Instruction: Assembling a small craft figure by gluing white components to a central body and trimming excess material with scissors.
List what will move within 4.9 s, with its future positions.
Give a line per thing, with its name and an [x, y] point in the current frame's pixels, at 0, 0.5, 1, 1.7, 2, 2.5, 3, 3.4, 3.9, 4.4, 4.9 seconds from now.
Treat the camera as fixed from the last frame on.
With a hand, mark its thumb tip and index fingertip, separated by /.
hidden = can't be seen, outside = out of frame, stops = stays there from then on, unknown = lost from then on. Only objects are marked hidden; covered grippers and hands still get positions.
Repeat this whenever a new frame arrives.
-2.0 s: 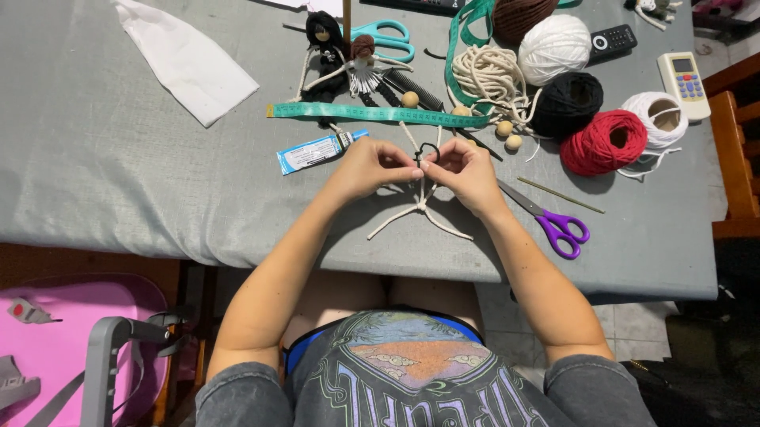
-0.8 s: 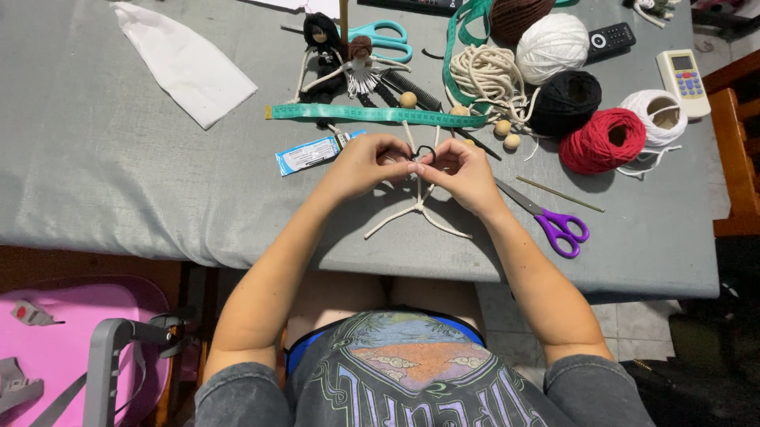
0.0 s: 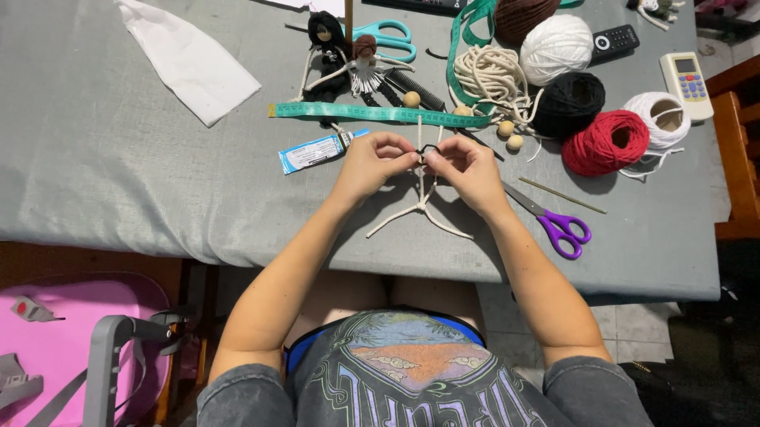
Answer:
short black cord: [425, 151] [420, 152] [421, 156] [412, 160] [408, 158] [407, 156] stops
left hand: [418, 159]/[414, 149] [420, 156]/[413, 149] [418, 160]/[413, 149] [394, 158]/[395, 159] [387, 153]/[388, 155] [377, 162]/[381, 160] [388, 170]/[385, 157] [394, 157]/[391, 155] [385, 162]/[383, 160] [393, 160]/[391, 155] [395, 161]/[392, 154]
right hand: [427, 158]/[431, 153] [427, 160]/[422, 152] [426, 160]/[426, 163] [439, 152]/[435, 148] [436, 150]/[437, 147] [441, 144]/[446, 142] [425, 152]/[426, 143] [412, 157]/[420, 154] [415, 157]/[425, 155] [409, 161]/[412, 153] [407, 163]/[412, 157]

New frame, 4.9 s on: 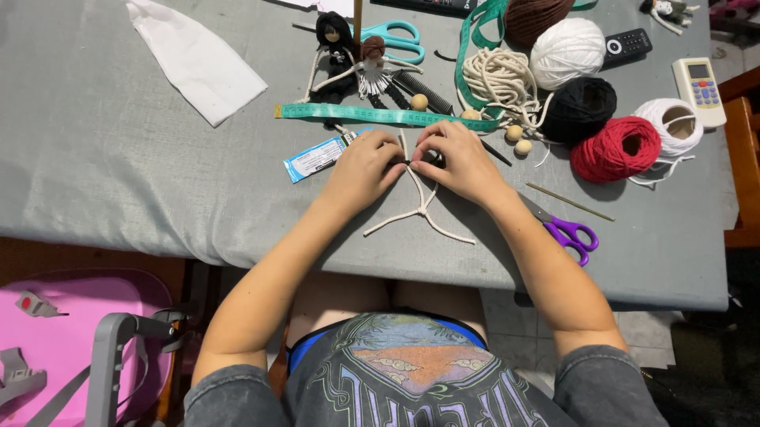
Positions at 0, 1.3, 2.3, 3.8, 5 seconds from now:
short black cord: [408, 163] [418, 161] [415, 158] [434, 155] [434, 156]
left hand: [402, 165]/[399, 158] [417, 155]/[419, 157] [403, 157]/[396, 157] [435, 164]/[434, 152] [433, 165]/[432, 157]
right hand: [415, 167]/[420, 162] [420, 165]/[423, 160] [432, 160]/[435, 155] [439, 149]/[452, 120] [440, 160]/[447, 133]

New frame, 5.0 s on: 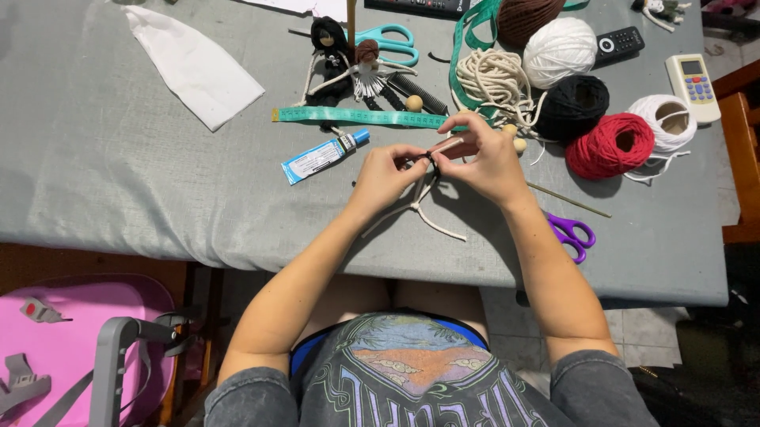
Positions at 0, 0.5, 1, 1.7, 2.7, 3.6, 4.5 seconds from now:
left hand: [427, 164]/[426, 156] [424, 154]/[425, 152] [406, 160]/[407, 156] [412, 157]/[406, 159] [412, 169]/[404, 157] [423, 158]/[425, 158] [425, 151]/[432, 150]
right hand: [434, 158]/[440, 132] [428, 166]/[434, 127] [423, 156]/[420, 151] [424, 158]/[425, 161] [434, 157]/[433, 153] [429, 155]/[435, 147] [421, 165]/[417, 165]

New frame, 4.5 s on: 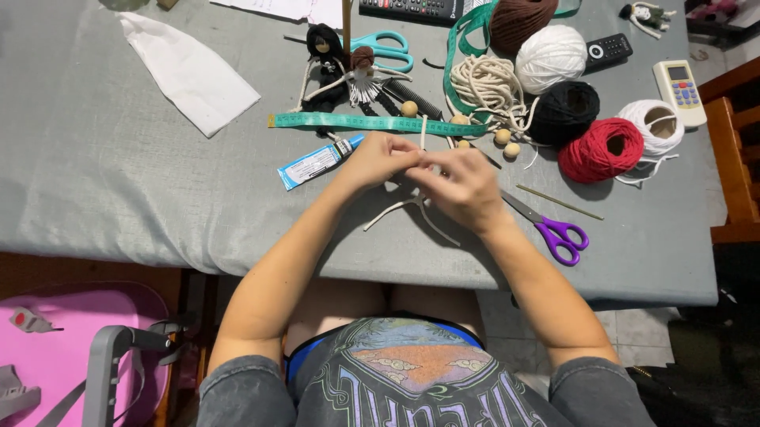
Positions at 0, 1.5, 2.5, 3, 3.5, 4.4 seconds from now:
left hand: [421, 155]/[428, 155] [428, 168]/[424, 153] [422, 169]/[419, 153] [425, 168]/[419, 156] [419, 169]/[414, 146] [410, 163]/[410, 156]
right hand: [417, 170]/[413, 170] [430, 163]/[440, 159] [428, 180]/[426, 143] [427, 172]/[430, 161] [422, 170]/[420, 154] [416, 161]/[417, 157]

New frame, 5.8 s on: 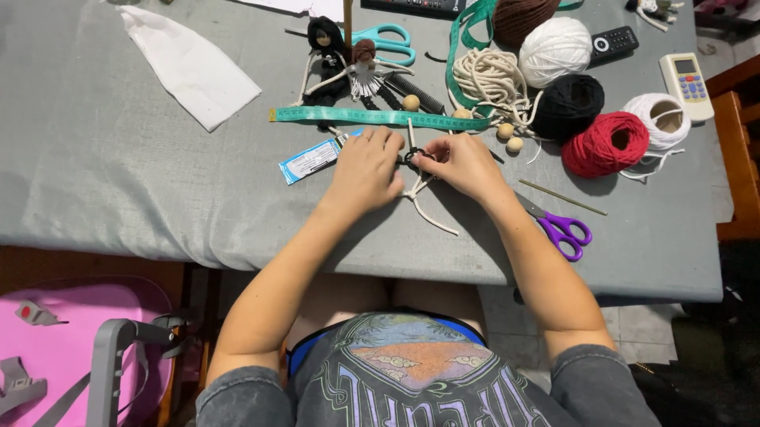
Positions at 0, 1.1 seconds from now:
left hand: [397, 173]/[398, 149] [391, 154]/[389, 144]
right hand: [416, 162]/[425, 158] [428, 152]/[429, 140]

